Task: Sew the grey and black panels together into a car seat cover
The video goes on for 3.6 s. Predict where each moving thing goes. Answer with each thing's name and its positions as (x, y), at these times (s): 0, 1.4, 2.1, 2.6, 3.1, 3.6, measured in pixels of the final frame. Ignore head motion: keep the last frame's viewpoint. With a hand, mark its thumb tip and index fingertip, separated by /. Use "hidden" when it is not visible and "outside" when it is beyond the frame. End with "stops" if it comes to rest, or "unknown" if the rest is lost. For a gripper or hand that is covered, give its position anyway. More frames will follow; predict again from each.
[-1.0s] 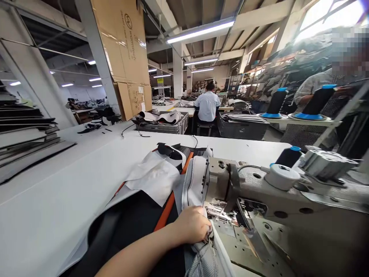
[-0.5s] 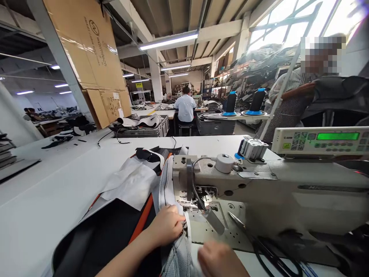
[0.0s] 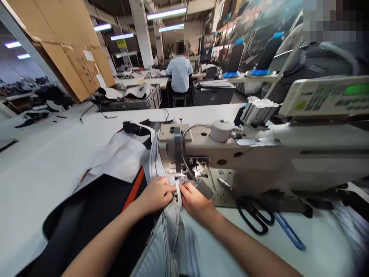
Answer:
black and grey seat cover with orange stripe: (118, 204) (118, 186) (111, 209) (108, 209) (116, 210) (115, 204)
white fabric strip: hidden (179, 211) (181, 235) (185, 248) (207, 245) (212, 239)
left hand: (169, 193)/(173, 198) (167, 187)/(168, 193) (171, 245)/(164, 190) (153, 229)/(162, 223) (138, 196)/(140, 198) (139, 196)/(144, 197)

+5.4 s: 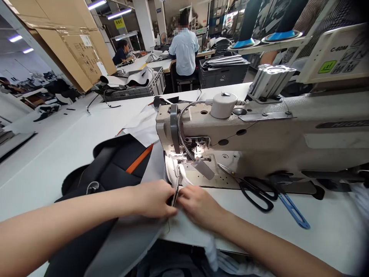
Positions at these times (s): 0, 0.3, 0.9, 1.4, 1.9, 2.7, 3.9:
white fabric strip: (209, 246) (212, 221) (208, 216) (191, 214) (194, 212) (198, 210) (209, 224)
left hand: (175, 208)/(171, 205) (185, 193)/(177, 177) (171, 179)/(175, 175) (173, 178)/(177, 180) (173, 172)/(173, 172) (177, 170)/(176, 171) (172, 212)/(166, 199)
right hand: (183, 206)/(180, 207) (183, 182)/(184, 175) (186, 173)/(187, 175) (179, 183)/(190, 196) unknown

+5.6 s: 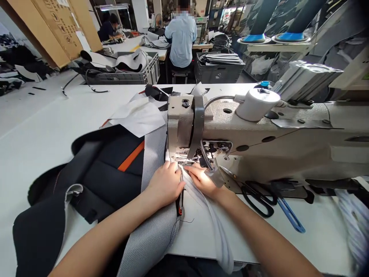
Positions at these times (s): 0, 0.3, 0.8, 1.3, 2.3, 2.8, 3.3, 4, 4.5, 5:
black and grey seat cover with orange stripe: (110, 177) (109, 177) (113, 167) (115, 165) (106, 185) (107, 178) (108, 175) (111, 169) stops
white fabric strip: hidden (205, 222) (199, 219) (205, 219) (196, 222) (214, 247) (211, 225) (202, 224) (201, 223) (206, 226)
left hand: (184, 181)/(178, 175) (183, 181)/(179, 176) (181, 173)/(177, 172) (177, 198)/(175, 191) (155, 235)/(161, 207) (174, 233)/(167, 230) (187, 198)/(181, 180) (186, 186)/(180, 172) (187, 180)/(179, 171) (167, 201)/(179, 182)

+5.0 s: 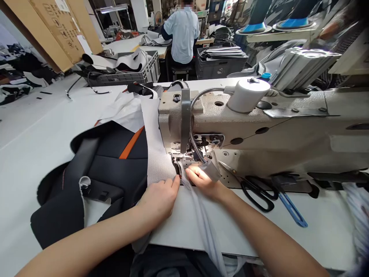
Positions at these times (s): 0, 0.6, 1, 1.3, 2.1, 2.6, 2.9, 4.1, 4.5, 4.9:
white fabric strip: (203, 219) (201, 224) (198, 219) (200, 219) (193, 218) (191, 234) (218, 230) (196, 222) (187, 228) (189, 223)
left hand: (165, 195)/(178, 178) (168, 195)/(177, 178) (172, 184)/(177, 170) (176, 185)/(178, 174) (154, 196)/(169, 177) (174, 196)/(174, 182) (169, 194)/(174, 176) (161, 186)/(168, 184) (176, 203)/(176, 184) (173, 197)/(176, 181)
right hand: (187, 169)/(190, 180) (182, 174)/(176, 167) (182, 170)/(176, 163) (183, 172)/(177, 165) (188, 211)/(191, 216) outside outside (190, 183)/(187, 188) (195, 212)/(183, 212) (181, 177)/(174, 171)

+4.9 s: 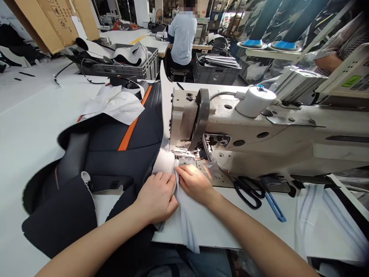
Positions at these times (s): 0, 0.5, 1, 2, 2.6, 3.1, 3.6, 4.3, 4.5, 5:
black and grey seat cover with orange stripe: (111, 158) (115, 149) (120, 147) (124, 137) (122, 139) (121, 139) (114, 149) (118, 138) (114, 141) (108, 149)
white fabric strip: (188, 219) (186, 215) (184, 217) (182, 215) (185, 216) (187, 220) (201, 213) (191, 225) (192, 223) (186, 224)
black-handled scissors: (240, 185) (240, 185) (240, 185) (240, 185) (240, 185) (240, 185) (240, 185) (235, 189) (230, 194) (194, 198)
left hand: (173, 194)/(175, 178) (180, 189)/(177, 171) (162, 186)/(169, 178) (169, 172)/(173, 165) (170, 173)/(170, 167) (170, 172)/(169, 168) (162, 197)/(165, 184) (167, 181)/(174, 177) (173, 172)/(178, 177) (171, 172)/(173, 173)
right hand: (181, 175)/(173, 169) (183, 170)/(177, 163) (188, 187)/(178, 191) (186, 173)/(173, 166) (187, 175)/(174, 169) (190, 176)/(185, 178) (194, 173)/(189, 175) (241, 193)/(234, 179) (242, 202)/(231, 184) (193, 198)/(189, 182)

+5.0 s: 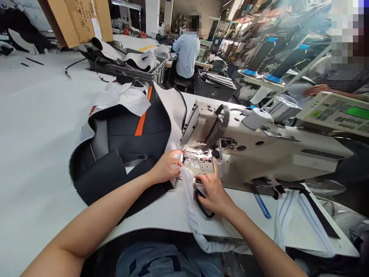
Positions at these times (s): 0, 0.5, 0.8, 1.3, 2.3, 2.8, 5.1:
black and grey seat cover with orange stripe: (128, 142) (126, 144) (122, 140) (70, 206) (97, 209) hidden outside
white fabric strip: (192, 215) (194, 214) (204, 226) hidden hidden hidden hidden
black-handled scissors: (199, 194) (213, 187) (240, 185) (240, 185) hidden hidden hidden
left hand: (182, 168)/(183, 169) (182, 169)/(183, 168) (138, 146)/(132, 139) (29, 176)/(18, 166) outside unknown
right hand: (198, 193)/(195, 180) (213, 189)/(210, 180) (209, 191)/(202, 182) (166, 190)/(153, 182) (165, 195)/(156, 185) (166, 191)/(159, 190) unknown

